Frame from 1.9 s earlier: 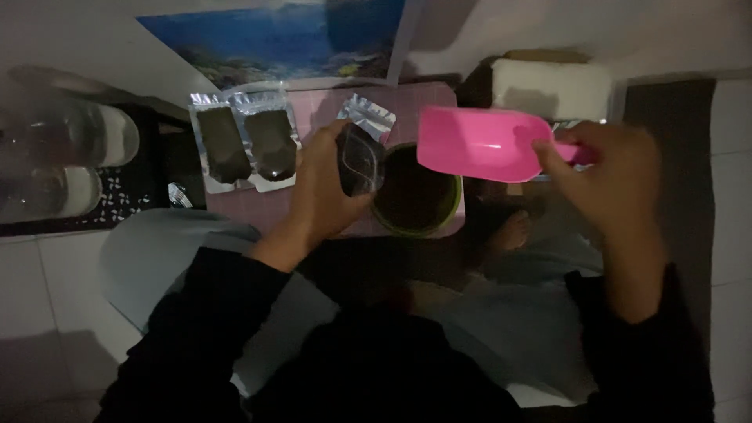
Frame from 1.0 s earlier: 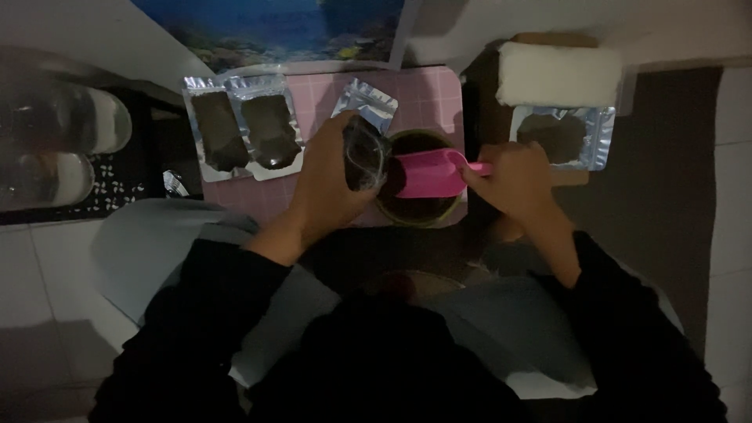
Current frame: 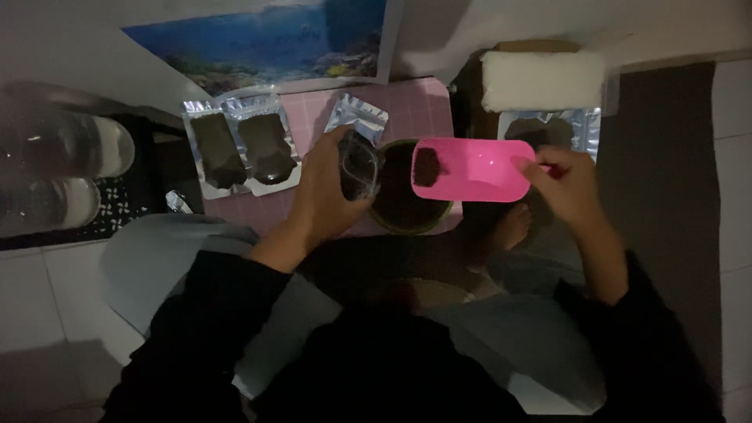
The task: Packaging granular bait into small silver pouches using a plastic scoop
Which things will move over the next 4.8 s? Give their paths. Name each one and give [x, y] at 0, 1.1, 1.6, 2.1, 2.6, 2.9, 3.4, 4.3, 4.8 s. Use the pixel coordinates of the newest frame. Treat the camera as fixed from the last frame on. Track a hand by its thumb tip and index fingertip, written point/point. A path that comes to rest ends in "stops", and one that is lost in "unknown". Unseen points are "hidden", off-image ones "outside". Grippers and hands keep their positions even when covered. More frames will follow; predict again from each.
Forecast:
pink plastic scoop: [479, 169] [472, 161] [462, 158] [458, 165] [458, 167] [460, 162] [459, 167] [456, 168] [458, 160]
clear-fronted zip pouch of bait: [357, 166] [369, 179] stops
left hand: [377, 186]/[349, 125] [394, 212]/[370, 140] [393, 208]/[367, 139] [393, 208]/[368, 139] [390, 205]/[369, 141] [391, 208]/[365, 138] [391, 202]/[367, 141] [389, 207]/[367, 142] [386, 207]/[364, 139]
right hand: [522, 165]/[527, 176] [526, 150]/[551, 158] [522, 146]/[544, 154] [518, 154]/[539, 155] [517, 151]/[543, 158] [522, 152]/[545, 155] [518, 152]/[545, 159] [513, 157]/[541, 162] [522, 150]/[546, 152]

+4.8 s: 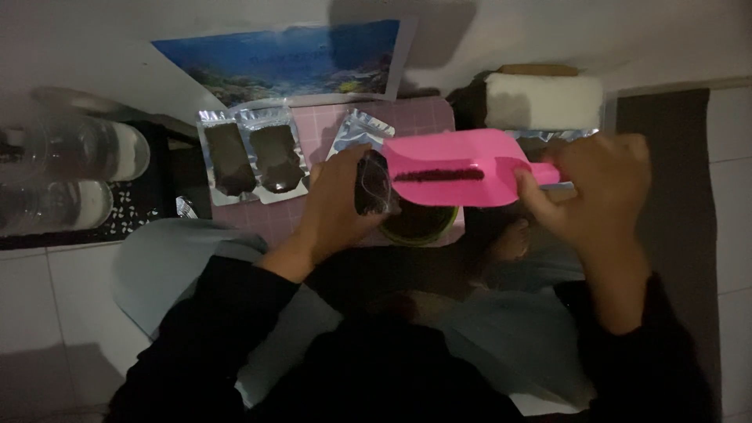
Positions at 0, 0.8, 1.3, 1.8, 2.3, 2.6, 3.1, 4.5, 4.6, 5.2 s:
pink plastic scoop: [462, 168] [458, 171] [454, 178] [481, 161] [487, 167] [464, 181] [434, 194] [484, 178] [483, 177] [464, 178]
left hand: [389, 213]/[370, 146] [391, 208]/[369, 147] [387, 211]/[368, 147] [394, 211]/[358, 145] [391, 210]/[358, 145] [381, 200]/[356, 147] [386, 197]/[365, 158] [384, 204]/[371, 154] [383, 215]/[371, 155] [393, 214]/[372, 155]
right hand: [524, 159]/[547, 161] [515, 162]/[543, 167] [509, 168]/[541, 177] [528, 154]/[560, 163] [538, 165]/[554, 166] [491, 171]/[527, 175] [452, 187]/[482, 196] [526, 172]/[536, 187] [529, 171]/[541, 184] [521, 168]/[544, 166]

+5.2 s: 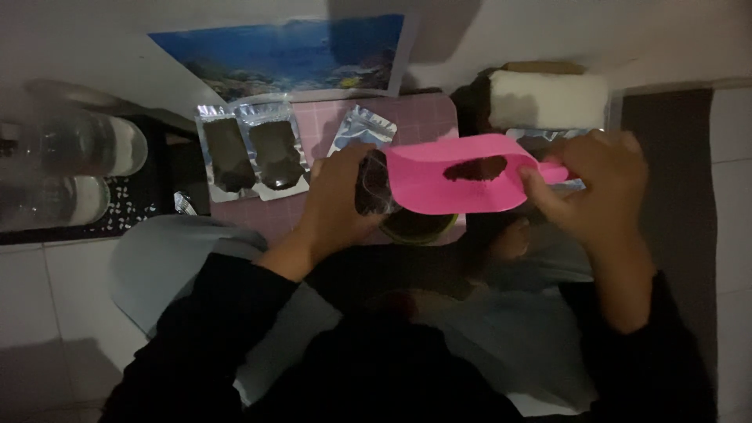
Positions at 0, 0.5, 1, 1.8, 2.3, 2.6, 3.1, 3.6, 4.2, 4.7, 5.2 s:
pink plastic scoop: [468, 173] [470, 170] [467, 172] [463, 172] [464, 171] [461, 176] [457, 173] [457, 176] [460, 173] [473, 180] [437, 185]
clear-fronted zip pouch of bait: [374, 183] [377, 182] [376, 183] [373, 183] [375, 183] [374, 183] [376, 184] [375, 183] [375, 183] [359, 169] [362, 170]
left hand: [395, 208]/[375, 148] [391, 210]/[375, 146] [394, 209]/[377, 147] [391, 209]/[375, 148] [391, 212]/[375, 147] [385, 209]/[373, 146] [388, 210]/[373, 145] [390, 208]/[373, 147] [386, 213]/[371, 148] [376, 190]/[351, 135] [383, 186]/[351, 133]
right hand: [525, 163]/[549, 161] [528, 160]/[552, 161] [525, 161]/[549, 160] [521, 163]/[549, 166] [520, 159]/[551, 162] [518, 166]/[543, 167] [512, 167]/[545, 173] [518, 171]/[547, 176] [516, 173]/[541, 173] [513, 180]/[537, 178] [462, 179]/[491, 183]

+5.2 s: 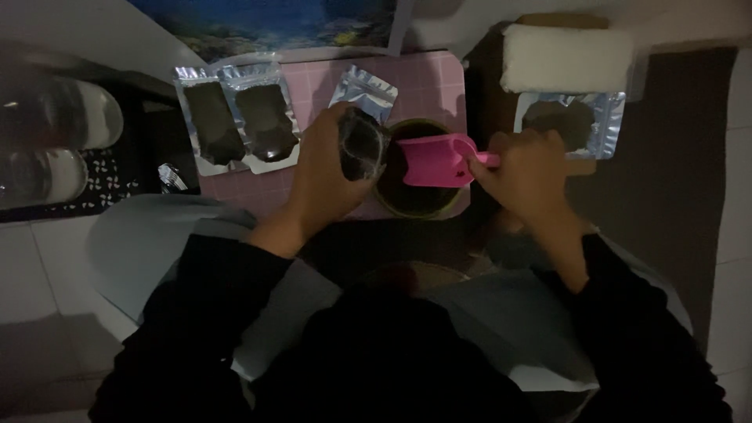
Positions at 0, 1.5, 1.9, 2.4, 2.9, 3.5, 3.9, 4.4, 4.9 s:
pink plastic scoop: [441, 161] [489, 138] [480, 138] [470, 143] [469, 144] [469, 144] [468, 143] [461, 154] [458, 145]
clear-fronted zip pouch of bait: [361, 145] [371, 152] [374, 157] stops
left hand: [383, 162]/[348, 103] [383, 179]/[368, 115] [394, 185]/[372, 118] [392, 182]/[374, 117] stops
right hand: [467, 154]/[498, 159] [543, 143]/[560, 139] [541, 131]/[567, 134] [535, 133]/[558, 132] [530, 132]/[558, 130] [532, 130]/[562, 135] [533, 128]/[564, 134] [518, 141]/[551, 146] [522, 136]/[556, 144]

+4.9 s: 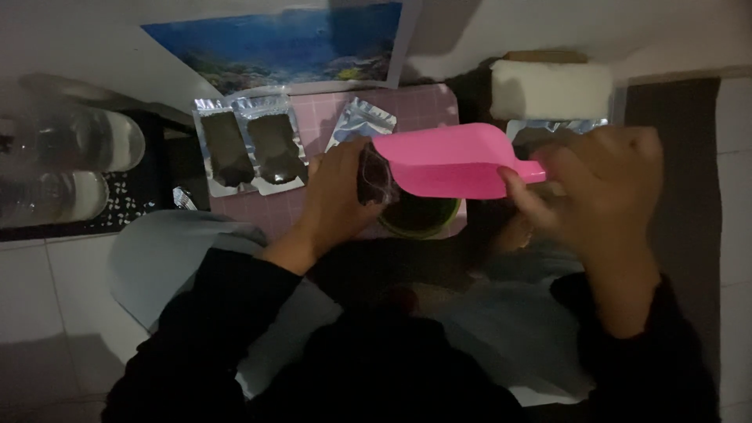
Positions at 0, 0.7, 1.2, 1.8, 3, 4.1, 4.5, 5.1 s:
pink plastic scoop: [452, 162] [429, 187] [434, 211] stops
clear-fronted zip pouch of bait: [374, 175] [357, 160] [356, 140] [404, 133] [402, 135] [393, 109] [384, 115] [389, 117]
left hand: [387, 200]/[370, 139] [400, 181]/[344, 127] [418, 168]/[337, 103] [402, 173]/[388, 150] [384, 162]/[380, 151] [335, 125]/[360, 129] [326, 125]/[352, 124] [376, 150]/[371, 132]
right hand: [510, 153]/[542, 160] [441, 177]/[462, 176] [375, 170]/[371, 108] [419, 155]/[431, 105] [407, 148]/[429, 88] [442, 148]/[439, 107] [428, 126]/[415, 136] [388, 147]/[406, 114]

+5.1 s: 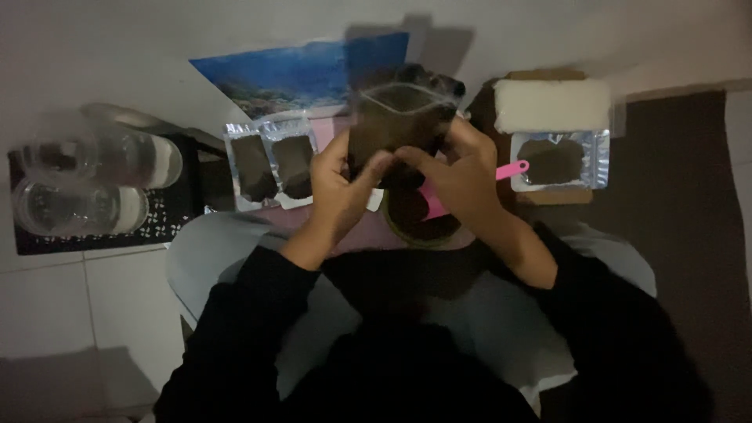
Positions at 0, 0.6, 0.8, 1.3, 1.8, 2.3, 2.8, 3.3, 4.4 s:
pink plastic scoop: [435, 202] [435, 202] [435, 202] [435, 202] [435, 202] [435, 202] [435, 202] [435, 202] [460, 199]
clear-fronted zip pouch of bait: [399, 127] [403, 125] [397, 123] [373, 107] [373, 105] [377, 115] [373, 137] [357, 168] [354, 177]
left hand: [388, 154]/[384, 140] [360, 137]/[380, 138] [354, 140]/[372, 130] [338, 121]/[358, 113] [387, 142]/[367, 118] [388, 151]/[368, 122] [429, 168]/[333, 100] [389, 183]/[324, 129] [376, 196]/[331, 136]
right hand: [399, 152]/[414, 124] [463, 115]/[447, 145] [436, 144]/[441, 98] [406, 147]/[407, 119] [388, 160]/[399, 133] [394, 159]/[407, 142] [409, 178]/[404, 170] [444, 183]/[454, 162] [504, 198]/[510, 200]

